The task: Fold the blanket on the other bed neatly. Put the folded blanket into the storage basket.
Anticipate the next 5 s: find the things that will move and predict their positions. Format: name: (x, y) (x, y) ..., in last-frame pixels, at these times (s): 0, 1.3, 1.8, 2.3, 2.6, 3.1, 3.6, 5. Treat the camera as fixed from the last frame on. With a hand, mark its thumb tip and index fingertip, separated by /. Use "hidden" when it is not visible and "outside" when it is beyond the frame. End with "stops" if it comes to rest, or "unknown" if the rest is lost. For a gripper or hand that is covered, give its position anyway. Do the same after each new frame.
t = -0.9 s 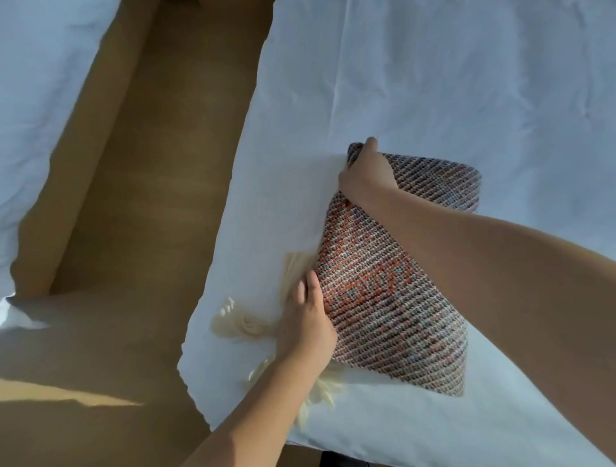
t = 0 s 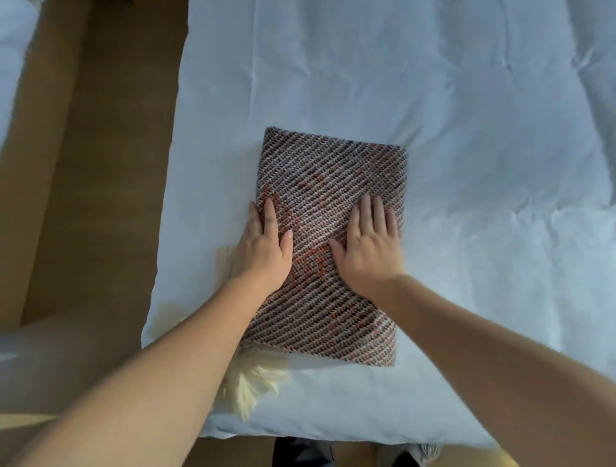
multicolored woven blanket with tassels: (327, 248) (428, 257) hidden hidden hidden hidden hidden hidden
left hand: (289, 227)/(267, 196) (387, 200)/(358, 181) unknown
right hand: (334, 230)/(360, 196) (511, 247)/(522, 226) unknown

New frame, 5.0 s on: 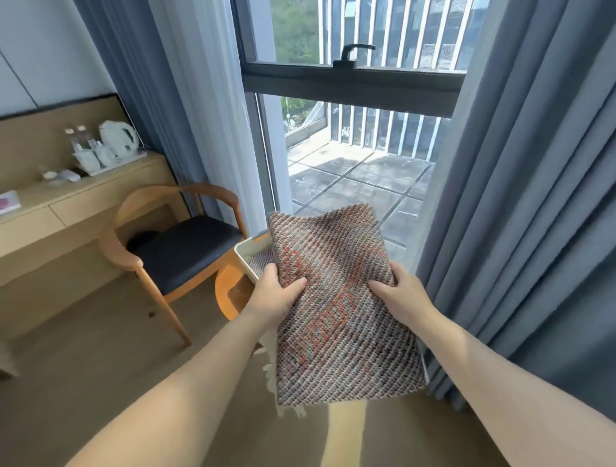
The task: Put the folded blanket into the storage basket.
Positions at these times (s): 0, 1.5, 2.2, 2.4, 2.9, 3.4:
multicolored woven blanket with tassels: (339, 306) (288, 246) (288, 261) (286, 268) (280, 256) (282, 248)
left hand: (305, 280)/(289, 272) (265, 247)/(260, 252) (263, 246)/(252, 237) (265, 253)/(253, 248) (292, 272)/(278, 265) (276, 250)/(263, 244)
right hand: (369, 283)/(371, 268) (299, 228)/(301, 224) (279, 237)/(272, 227) (278, 244)/(276, 233) (301, 267)/(300, 257) (303, 240)/(305, 245)

